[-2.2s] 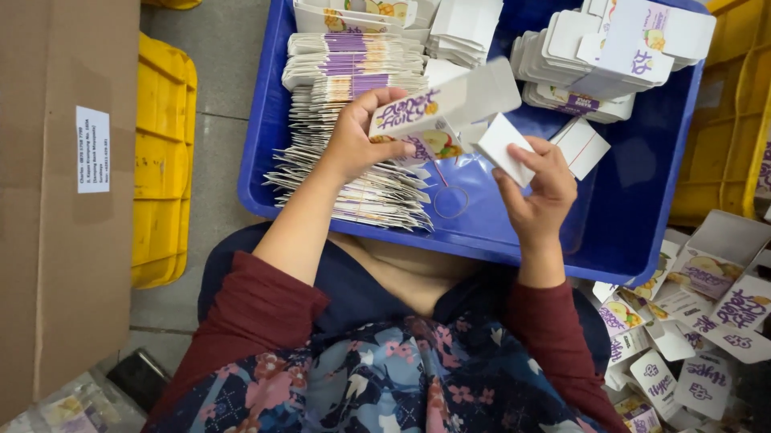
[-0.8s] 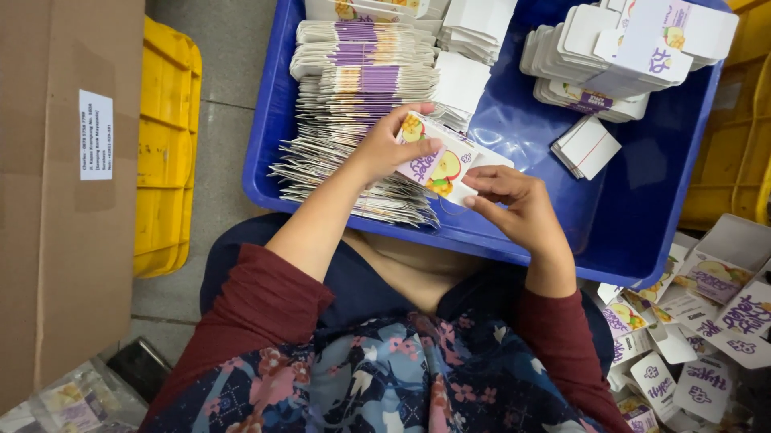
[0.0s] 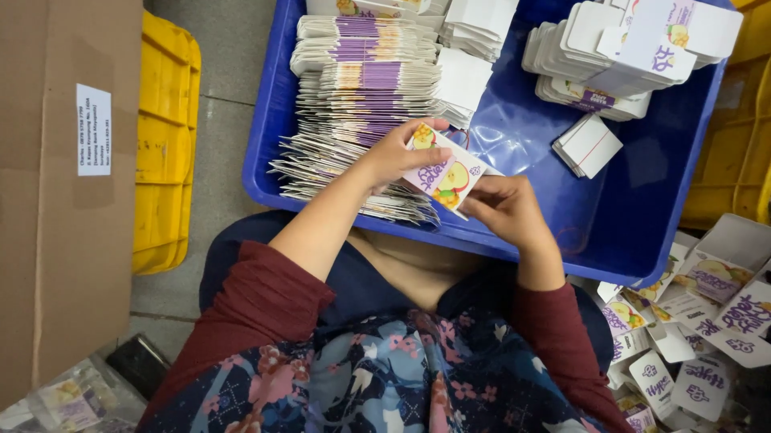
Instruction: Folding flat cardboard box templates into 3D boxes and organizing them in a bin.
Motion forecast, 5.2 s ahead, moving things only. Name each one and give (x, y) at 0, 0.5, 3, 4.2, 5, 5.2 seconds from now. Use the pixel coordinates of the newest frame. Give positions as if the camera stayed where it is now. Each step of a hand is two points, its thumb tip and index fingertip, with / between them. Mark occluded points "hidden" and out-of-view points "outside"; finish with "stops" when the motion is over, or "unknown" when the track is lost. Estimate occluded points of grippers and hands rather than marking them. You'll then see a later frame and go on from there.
left hand: (450, 157)/(446, 125) (447, 148)/(442, 132) (374, 95)/(376, 94) (376, 99)/(374, 99) (442, 128)/(440, 125) (446, 131)/(448, 125)
right hand: (458, 208)/(457, 193) (461, 193)/(458, 194) outside (466, 172)/(471, 166) (504, 163)/(522, 133) (506, 161)/(518, 130)

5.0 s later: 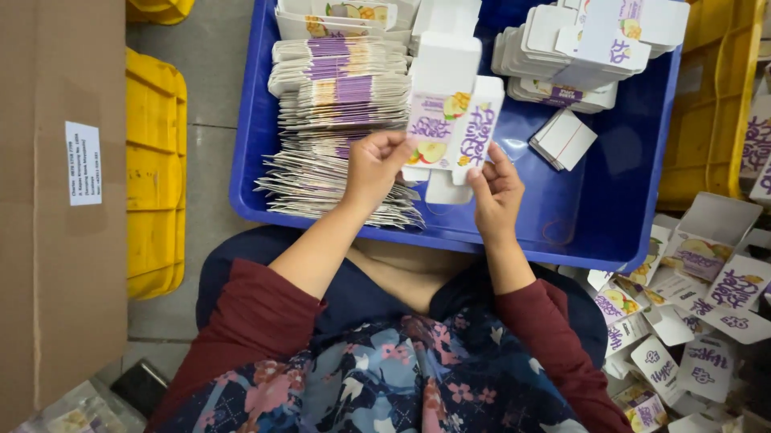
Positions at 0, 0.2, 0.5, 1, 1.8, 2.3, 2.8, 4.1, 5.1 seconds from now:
white and purple printed carton: (448, 120) (451, 124) (450, 128) (434, 159) (443, 186) (440, 200) (436, 208) (431, 214) (441, 198)
left hand: (412, 142)/(411, 139) (416, 144)/(417, 138) (441, 174)/(428, 134) (417, 151)/(389, 101) (450, 190)/(442, 140) (445, 211)/(450, 165) (446, 212)/(447, 143) (448, 213)/(457, 157) (430, 162)/(442, 144)
right hand: (475, 171)/(490, 140) (476, 169)/(485, 138) (448, 183)/(461, 143) (444, 203)/(482, 142) (454, 192)/(477, 156) (516, 178)/(523, 145) (478, 185)/(484, 161) (459, 191)/(462, 176) (443, 194)/(467, 171)

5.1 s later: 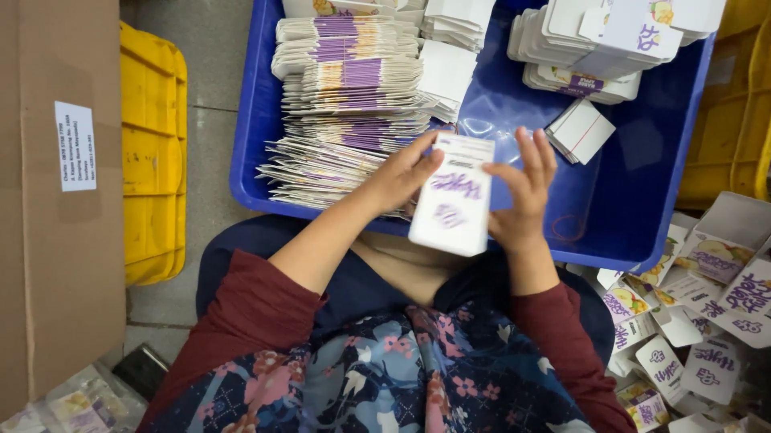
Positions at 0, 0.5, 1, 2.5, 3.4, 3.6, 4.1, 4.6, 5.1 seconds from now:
white and purple printed carton: (453, 192) (426, 163) (364, 98) (426, 167) (419, 177) (420, 179) (436, 145) stops
white cardboard insert: hidden hidden (448, 78) (532, 128) (483, 181) (475, 190) (486, 169) (476, 179) (472, 183)
left hand: (444, 155)/(456, 136) (438, 207)/(439, 147) (403, 144)/(377, 80) (425, 189)/(424, 170) (424, 197)/(434, 163) (425, 182)/(434, 144) (408, 181)/(404, 68) (421, 176)/(420, 83) (426, 177)/(427, 88)
right hand: (456, 188)/(481, 165) (467, 199)/(481, 165) (452, 95)/(475, 102) (542, 146)/(548, 122) (475, 201)/(477, 176) (467, 200)/(465, 180) (488, 167)/(474, 158) (480, 193)/(473, 165) (480, 187)/(476, 170)

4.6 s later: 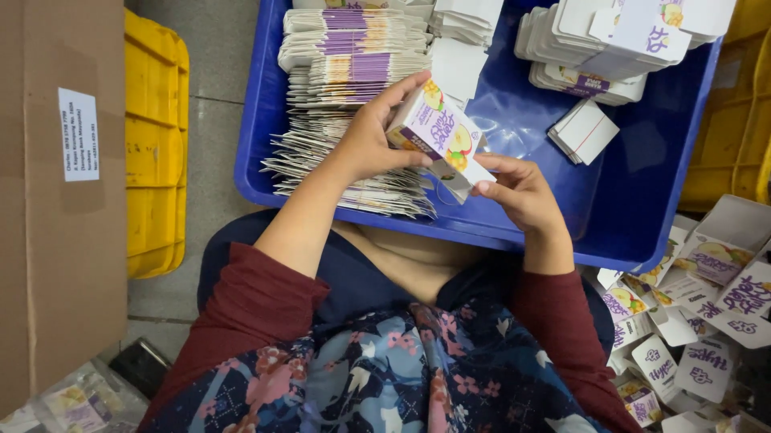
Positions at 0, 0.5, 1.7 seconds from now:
white and purple printed carton: (438, 132) (441, 137) (452, 145)
left hand: (424, 170)/(425, 76) (429, 171)/(433, 80) (441, 180)/(440, 87)
right hand: (482, 189)/(476, 161) (482, 183)/(478, 165) (472, 175)/(479, 168)

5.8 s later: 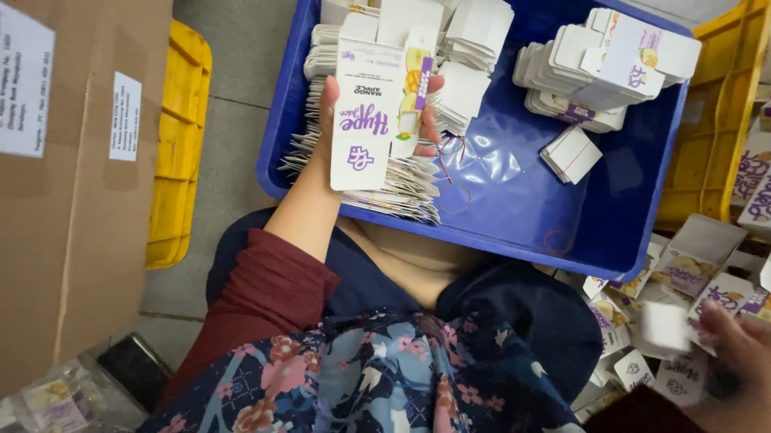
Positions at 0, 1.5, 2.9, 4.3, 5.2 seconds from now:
white and purple printed carton: (379, 102) (452, 195) (433, 204) (458, 199) (415, 118)
left hand: (325, 84)/(437, 80) (458, 187)/(464, 147) (450, 198)/(463, 139) (452, 195)/(462, 125) (428, 136)/(407, 97)
right hand: (687, 352)/(700, 314) (457, 200)/(487, 167) (479, 187)/(478, 167) (491, 177)/(487, 151) (446, 117)/(469, 113)

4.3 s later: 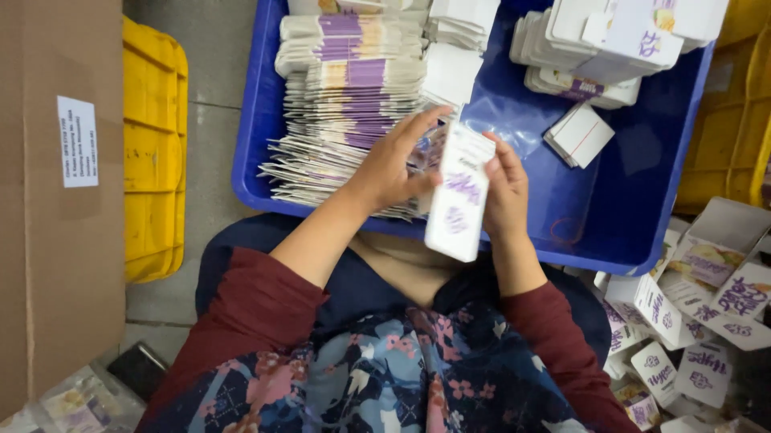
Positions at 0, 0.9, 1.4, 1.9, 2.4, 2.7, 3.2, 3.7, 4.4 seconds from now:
white and purple printed carton: (455, 186) (404, 103) (401, 94) (392, 90) (421, 128) (437, 144) (413, 129) (427, 129) (437, 126)
white cardboard insert: (451, 75) (460, 71) (478, 70) (475, 70) (505, 67) (488, 132) (499, 134) (531, 144) (491, 155)
left hand: (445, 184)/(455, 107) (419, 122)/(395, 80) (416, 119)/(397, 80) (415, 105)/(396, 92) (432, 145)/(427, 133) (443, 165)/(439, 152) (424, 149)/(420, 122) (429, 166)/(421, 119) (428, 147)/(418, 72)
right hand: (490, 161)/(486, 133) (446, 97)/(471, 90) (487, 91)/(488, 92) (479, 94)/(483, 95) (494, 106)/(509, 84) (458, 156)/(539, 116) (481, 146)/(488, 129) (509, 161)/(535, 131) (488, 168)/(489, 142)

